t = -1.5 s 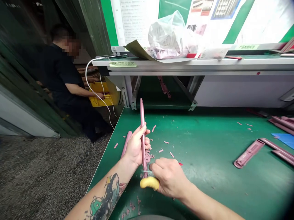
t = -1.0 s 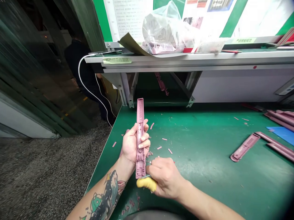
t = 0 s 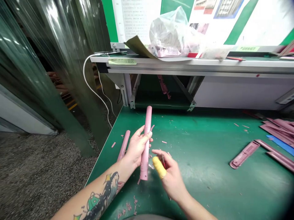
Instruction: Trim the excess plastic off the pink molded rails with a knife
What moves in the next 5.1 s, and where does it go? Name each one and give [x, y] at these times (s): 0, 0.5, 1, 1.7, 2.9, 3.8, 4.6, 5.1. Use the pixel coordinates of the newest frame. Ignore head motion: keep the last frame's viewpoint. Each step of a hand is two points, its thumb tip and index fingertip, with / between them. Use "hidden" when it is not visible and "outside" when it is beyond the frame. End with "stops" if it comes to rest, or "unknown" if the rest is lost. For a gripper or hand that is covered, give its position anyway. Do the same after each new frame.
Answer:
small knife with red handle: [163, 161] [208, 157] [175, 145] [183, 153] [172, 157] [173, 140] [164, 149] [165, 147]
pink molded rail: [147, 143] [207, 143] [223, 149] stops
pink molded rail: [122, 153] [120, 161] [155, 164] [159, 158] [131, 141] [154, 163] [163, 164] [146, 157]
left hand: [153, 133]/[149, 127] [131, 143]/[129, 136] [158, 150]/[159, 152] [162, 158]/[160, 144] [144, 154]/[161, 147] [156, 140]/[157, 135] [162, 135]/[163, 131] [152, 124]/[153, 122]
right hand: [152, 162]/[150, 156] [206, 163]/[203, 154] [175, 149]/[171, 142] [178, 158]/[175, 151] [167, 157]/[174, 158] [171, 144]/[166, 139] [159, 151]/[168, 156] [160, 167]/[160, 155]

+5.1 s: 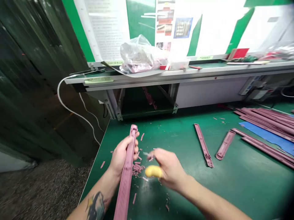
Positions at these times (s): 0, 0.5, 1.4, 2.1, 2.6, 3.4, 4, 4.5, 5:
small knife with red handle: [151, 156] [150, 144] [152, 140] [153, 175] [145, 171] [157, 180] [158, 159] [153, 172] [156, 172]
pink molded rail: [127, 174] [136, 182] [138, 176] [113, 163] [101, 162] [114, 153] [114, 153] [111, 149] [103, 184]
left hand: [135, 135]/[137, 132] [145, 151]/[146, 145] [141, 151]/[144, 147] [102, 155]/[114, 142] [118, 183]/[125, 150] unknown
right hand: [145, 180]/[148, 165] [143, 154]/[154, 150] [143, 154]/[149, 144] [150, 178]/[146, 170] [145, 175]/[143, 173] [144, 188]/[144, 187] [164, 163]/[158, 165] [147, 188]/[157, 176] [155, 176]/[163, 177]

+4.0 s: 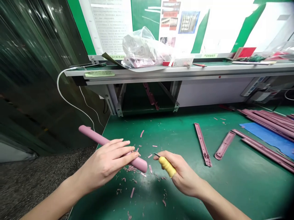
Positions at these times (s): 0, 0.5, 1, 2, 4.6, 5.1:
small knife with red handle: [157, 156] [152, 169] [154, 169] [153, 169] [156, 172] [162, 154]
pink molded rail: [113, 149] [110, 145] [101, 179] [120, 140] [204, 149] [204, 149]
pink molded rail: [151, 97] [151, 97] [151, 97] [151, 97] [125, 167] [133, 170]
left hand: [124, 162]/[140, 156] [126, 167]/[147, 160] [129, 178]/[139, 159] [127, 162]/[142, 159] [134, 154]/[136, 150] [140, 162]/[143, 162]
right hand: [163, 160]/[156, 162] [145, 184]/[155, 172] [153, 172]/[161, 174] [149, 176]/[156, 167] [155, 173]/[151, 173] [161, 158]/[157, 151]

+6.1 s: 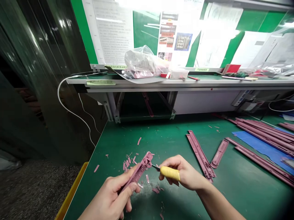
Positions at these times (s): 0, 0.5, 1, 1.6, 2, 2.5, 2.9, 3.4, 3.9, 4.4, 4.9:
small knife with red handle: [159, 169] [160, 163] [151, 166] [156, 168] [163, 151] [150, 148] [143, 170] [151, 153] [147, 159] [149, 183] [151, 149]
pink molded rail: [133, 179] [125, 176] [103, 155] [125, 189] [131, 180] [136, 180] [134, 183] [127, 178] [135, 187] [124, 181] [135, 185]
left hand: [137, 179]/[140, 164] [131, 177]/[137, 162] [113, 168]/[136, 159] [131, 198]/[141, 170] [140, 167]/[141, 163] [140, 161]/[142, 156] [140, 153]/[142, 151] [135, 148]/[138, 144] [143, 162]/[143, 155] [132, 139]/[132, 135] [139, 161]/[140, 153]
right hand: [161, 173]/[159, 174] [159, 171]/[154, 168] [146, 173]/[154, 167] [156, 166]/[159, 171] [161, 158]/[153, 153] [144, 156]/[153, 153] [139, 175]/[149, 176] [147, 174]/[147, 162] [140, 167]/[150, 164] [138, 206]/[144, 188] [141, 168]/[150, 157]

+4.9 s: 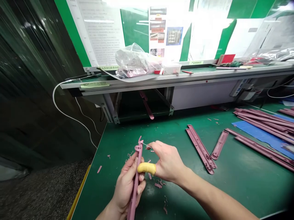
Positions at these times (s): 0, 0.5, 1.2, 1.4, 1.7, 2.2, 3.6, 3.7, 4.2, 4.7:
small knife with red handle: [149, 146] [171, 161] [145, 192] [154, 194] [163, 190] [175, 199] [181, 188] [183, 194] [181, 176] [172, 167]
pink molded rail: [135, 182] [116, 188] [83, 172] [102, 166] [140, 181] [116, 182] [135, 168] [137, 181] [133, 200] [149, 186]
left hand: [137, 159]/[139, 151] [113, 177]/[122, 167] [97, 181]/[101, 151] [125, 190]/[118, 155] [162, 211]/[150, 170] [115, 175]/[120, 145] [149, 182]/[169, 174] [149, 185]/[169, 173] [156, 192]/[166, 171] [159, 184]/[162, 161]
right hand: [140, 164]/[149, 154] [171, 165]/[162, 162] [147, 197]/[142, 192] [157, 198]/[150, 197] [167, 194]/[162, 191] [162, 218]/[158, 191] [177, 196]/[185, 189] [181, 190]/[186, 190] [181, 185]/[179, 177] [170, 168]/[170, 167]

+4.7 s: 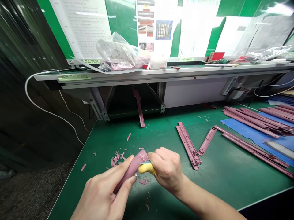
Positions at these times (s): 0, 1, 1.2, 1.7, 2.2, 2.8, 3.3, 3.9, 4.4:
small knife with red handle: [149, 163] [163, 151] [153, 172] [172, 165] [174, 148] [154, 151] [156, 151] [157, 153] [154, 155]
pink molded rail: [117, 182] [125, 168] [130, 168] [165, 156] [188, 145] stops
pink molded rail: [139, 109] [139, 109] [139, 109] [139, 109] [147, 120] [140, 150] [120, 155] [124, 152] [107, 140]
left hand: [133, 180]/[138, 156] [133, 169]/[137, 152] [140, 160]/[138, 146] [136, 117]/[135, 117] [151, 117]/[152, 118] [136, 156]/[147, 158] [120, 159]/[130, 154] [120, 164]/[126, 153] [106, 154]/[111, 147]
right hand: [145, 163]/[149, 163] [152, 154]/[152, 149] [137, 184]/[141, 174] [171, 168]/[167, 159] [162, 144]/[161, 140] [145, 151]/[144, 155] [159, 153]/[149, 143] [159, 157]/[147, 145] [157, 157]/[146, 145]

